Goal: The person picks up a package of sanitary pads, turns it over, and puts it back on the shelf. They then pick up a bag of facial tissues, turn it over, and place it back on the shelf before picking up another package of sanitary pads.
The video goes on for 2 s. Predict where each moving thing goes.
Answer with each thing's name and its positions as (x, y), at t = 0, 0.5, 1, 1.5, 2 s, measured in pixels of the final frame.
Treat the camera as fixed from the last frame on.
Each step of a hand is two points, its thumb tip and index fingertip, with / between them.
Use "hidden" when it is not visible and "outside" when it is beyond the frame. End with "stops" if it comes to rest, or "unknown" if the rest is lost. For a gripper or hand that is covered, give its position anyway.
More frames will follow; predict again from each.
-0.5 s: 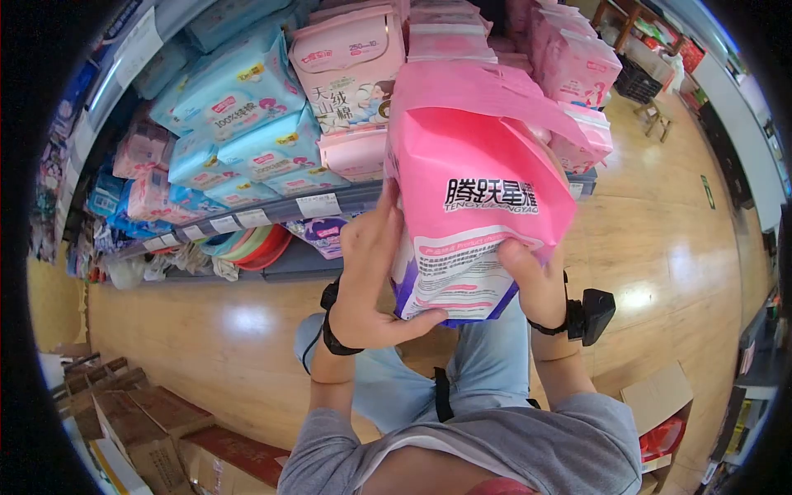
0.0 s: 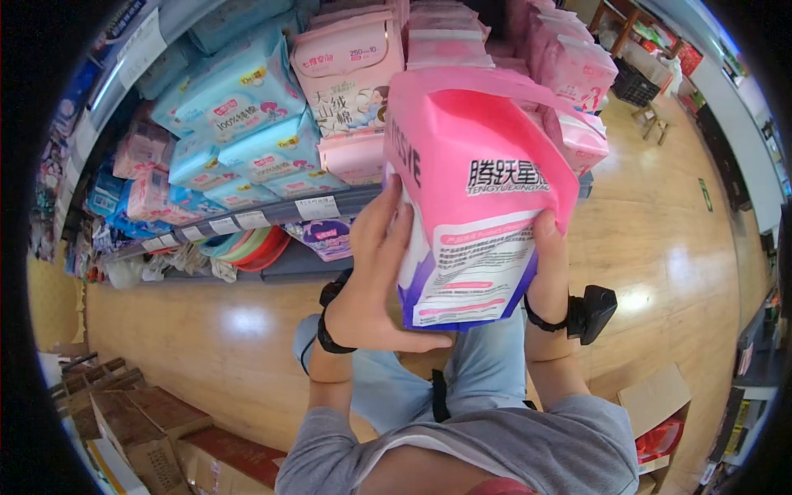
pink and purple plastic package: (474, 204) (501, 256) (563, 291) (547, 292) (539, 313)
left hand: (447, 319)/(408, 203) (478, 352)/(421, 262) (519, 355)/(515, 295) (509, 304)/(503, 303) (495, 317)/(491, 312)
right hand: (533, 213)/(523, 164) (601, 320)/(590, 178) (609, 322)/(589, 251) (582, 302)/(593, 253) (601, 233)/(623, 197)

